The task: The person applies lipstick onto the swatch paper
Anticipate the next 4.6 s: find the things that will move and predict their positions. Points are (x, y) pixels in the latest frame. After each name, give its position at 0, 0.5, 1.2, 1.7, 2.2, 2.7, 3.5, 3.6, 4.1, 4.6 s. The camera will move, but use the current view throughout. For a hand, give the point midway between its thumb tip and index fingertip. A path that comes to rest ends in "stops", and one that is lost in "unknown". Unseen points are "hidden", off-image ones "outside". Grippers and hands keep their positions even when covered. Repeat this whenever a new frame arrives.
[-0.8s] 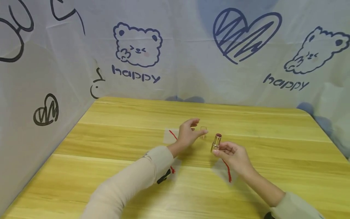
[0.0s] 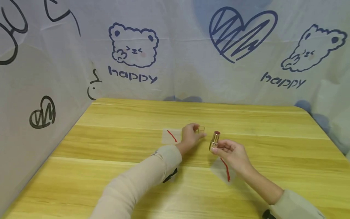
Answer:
gold lipstick tube: (214, 142) (213, 141) (215, 140) (211, 141) (206, 142) (205, 144) (198, 151) (198, 151) (197, 156) (196, 159)
clear plastic lipstick cap: (201, 131) (200, 132) (195, 123) (188, 128) (184, 137) (182, 146) (184, 151) (183, 152) (182, 154) (180, 157)
left hand: (200, 129) (200, 132) (195, 124) (190, 130) (187, 138) (184, 146) (182, 152) (182, 153) (181, 154) (181, 156)
right hand: (210, 146) (208, 146) (210, 144) (206, 144) (203, 144) (202, 146) (199, 152) (199, 153) (198, 156) (197, 157)

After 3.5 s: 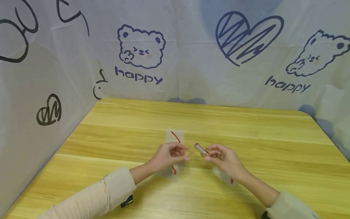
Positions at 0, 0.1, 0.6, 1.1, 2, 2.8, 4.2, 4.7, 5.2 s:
gold lipstick tube: (202, 151) (202, 152) (201, 156) (199, 160) (197, 160) (199, 161) (202, 151) (204, 144) (204, 136)
clear plastic lipstick cap: (188, 151) (188, 152) (187, 155) (185, 157) (188, 159) (191, 160) (197, 144) (203, 135) (205, 129)
left hand: (186, 152) (186, 153) (185, 154) (185, 156) (190, 159) (192, 159) (194, 140) (200, 132) (202, 126)
right hand: (203, 152) (203, 154) (202, 157) (201, 158) (198, 158) (199, 159) (201, 153) (202, 145) (202, 138)

